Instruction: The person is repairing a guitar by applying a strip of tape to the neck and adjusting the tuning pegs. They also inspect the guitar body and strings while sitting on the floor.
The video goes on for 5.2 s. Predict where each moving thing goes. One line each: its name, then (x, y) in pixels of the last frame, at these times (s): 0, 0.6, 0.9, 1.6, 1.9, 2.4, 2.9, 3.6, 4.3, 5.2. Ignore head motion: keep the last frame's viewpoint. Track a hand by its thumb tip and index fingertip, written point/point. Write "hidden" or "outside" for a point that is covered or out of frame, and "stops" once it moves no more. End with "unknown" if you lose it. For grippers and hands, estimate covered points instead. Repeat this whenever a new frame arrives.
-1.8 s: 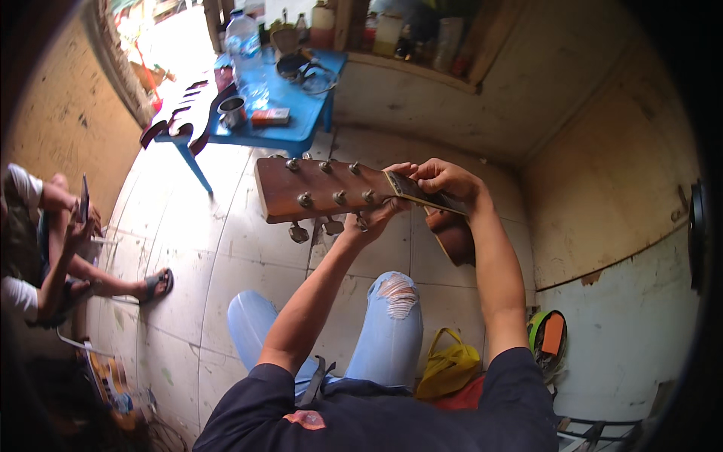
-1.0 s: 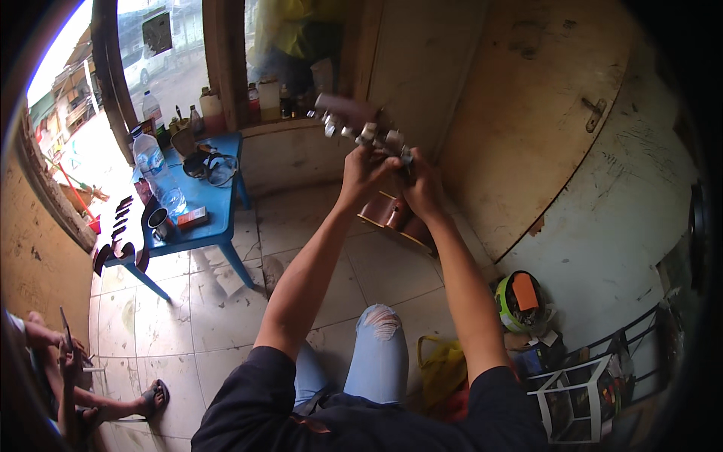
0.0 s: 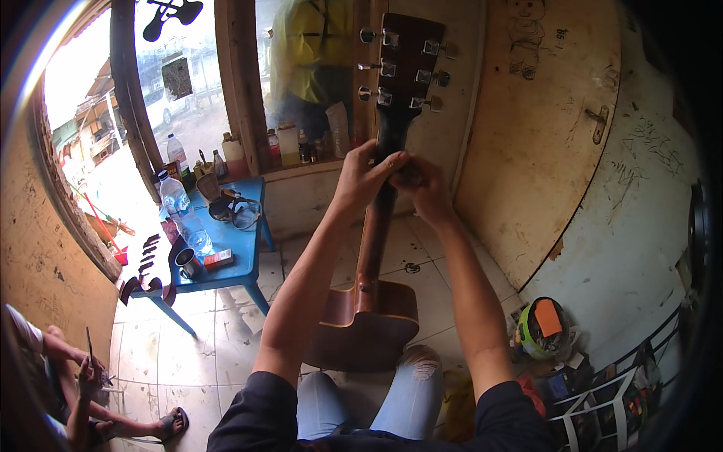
brown acoustic guitar: (376, 226) (372, 240) (381, 245) (405, 255) (406, 253) (406, 251) (411, 252) (411, 256) (401, 246) (371, 233)
left hand: (404, 154)/(394, 155) (407, 165)/(408, 166) (415, 192)/(416, 182) (462, 212)/(452, 194) (463, 212)/(450, 205) (465, 204)/(448, 205) (465, 206)/(454, 206) (471, 210)/(458, 209) (439, 186)/(440, 191) (408, 186)/(388, 167)
right hand: (391, 179)/(391, 164) (391, 146)/(396, 138) (412, 146)/(413, 133) (482, 156)/(477, 147) (484, 156)/(479, 147) (480, 155)/(475, 149) (488, 157)/(481, 152) (489, 157)/(481, 151) (448, 138)/(446, 135) (378, 135)/(398, 139)

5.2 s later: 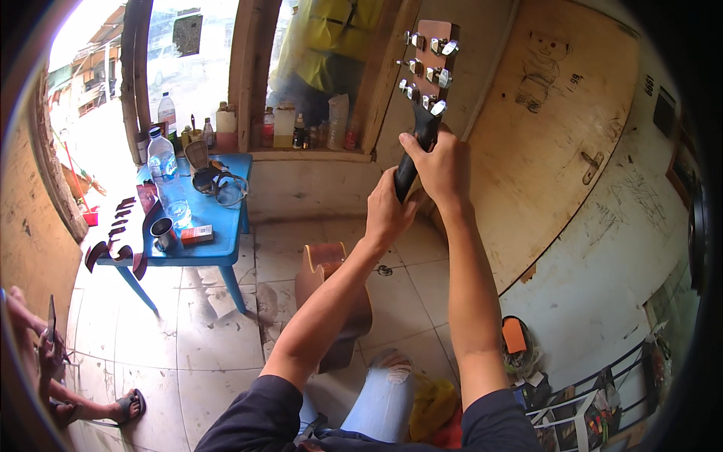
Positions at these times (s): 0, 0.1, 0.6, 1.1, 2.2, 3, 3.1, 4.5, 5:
brown acoustic guitar: (375, 232) (378, 232) (384, 232) (387, 238) (355, 232) (363, 236) stops
left hand: (418, 191)/(400, 169) (418, 189)/(404, 176) (419, 190)/(417, 187) (421, 193)/(424, 194) (354, 159)/(376, 175) (385, 172)/(389, 181) (391, 177)/(388, 182) (381, 169)/(389, 185) (369, 167)/(385, 182)
right hand: (405, 136)/(422, 144) (410, 138)/(428, 146) (435, 154)/(429, 149) (425, 157)/(417, 149) (380, 139)/(381, 139) (392, 145)/(389, 141) stops

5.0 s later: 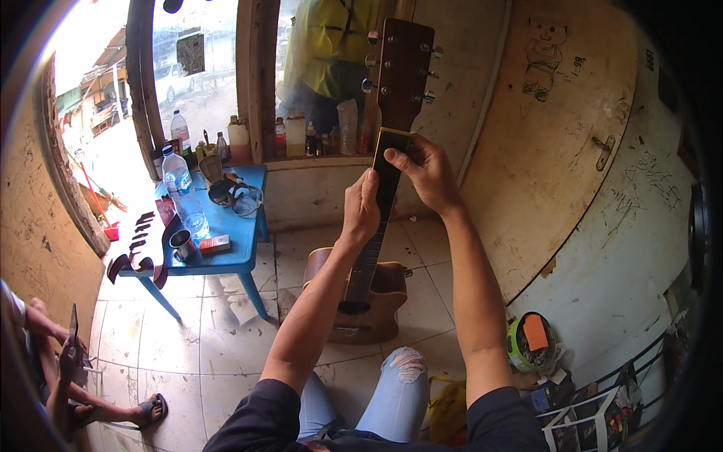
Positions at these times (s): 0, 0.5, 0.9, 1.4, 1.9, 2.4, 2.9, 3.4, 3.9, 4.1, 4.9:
brown acoustic guitar: (373, 237) (372, 236) (390, 235) (396, 232) (392, 238) (392, 238) (394, 236) (390, 237) (391, 235) stops
left hand: (369, 170)/(388, 184) (359, 170)/(393, 182) (391, 179)/(417, 184) (426, 192)/(421, 187) (424, 192)/(415, 190) (425, 190)/(415, 189) (416, 184)/(413, 183) (405, 183)/(410, 186) (398, 180)/(408, 199) stops
right hand: (389, 152)/(388, 147) (393, 152)/(390, 146) (422, 151)/(412, 147) (438, 158)/(425, 148) (425, 170)/(422, 154) (428, 174)/(420, 155) (421, 170)/(417, 158) (419, 169)/(413, 159) (414, 180)/(409, 160) stops

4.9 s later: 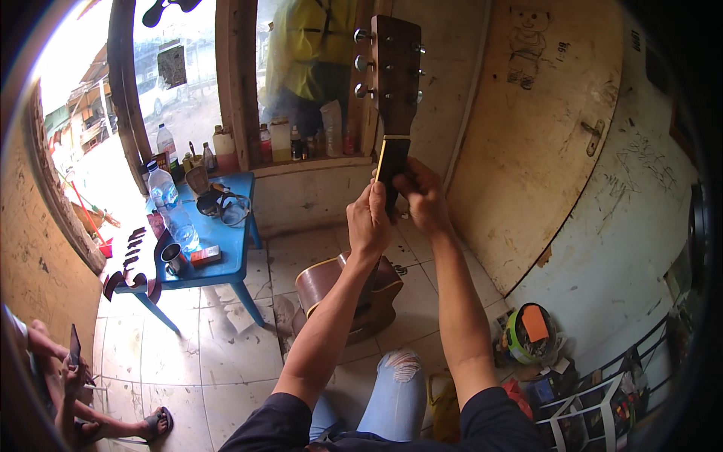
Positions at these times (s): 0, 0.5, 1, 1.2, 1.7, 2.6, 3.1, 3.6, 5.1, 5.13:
brown acoustic guitar: (377, 234) (378, 235) (377, 235) (377, 237) (380, 239) (372, 237) (354, 231) (293, 323) (314, 382) (314, 381)
left hand: (376, 180)/(391, 194) (377, 180)/(390, 196) (353, 185)/(394, 198) (349, 188)/(396, 200) (344, 195)/(399, 203) (402, 164)/(407, 165) (361, 161)/(364, 155) (219, 330)/(217, 323) (262, 404)/(268, 398) (262, 405)/(269, 399)
right hand: (394, 179)/(388, 162) (394, 180)/(389, 160) (395, 179)/(390, 162) (396, 179)/(390, 164) (401, 178)/(391, 166) (378, 238)/(375, 218) (338, 271)/(352, 254) (314, 321)/(301, 307) (328, 387)/(314, 370) (328, 385)/(314, 367)

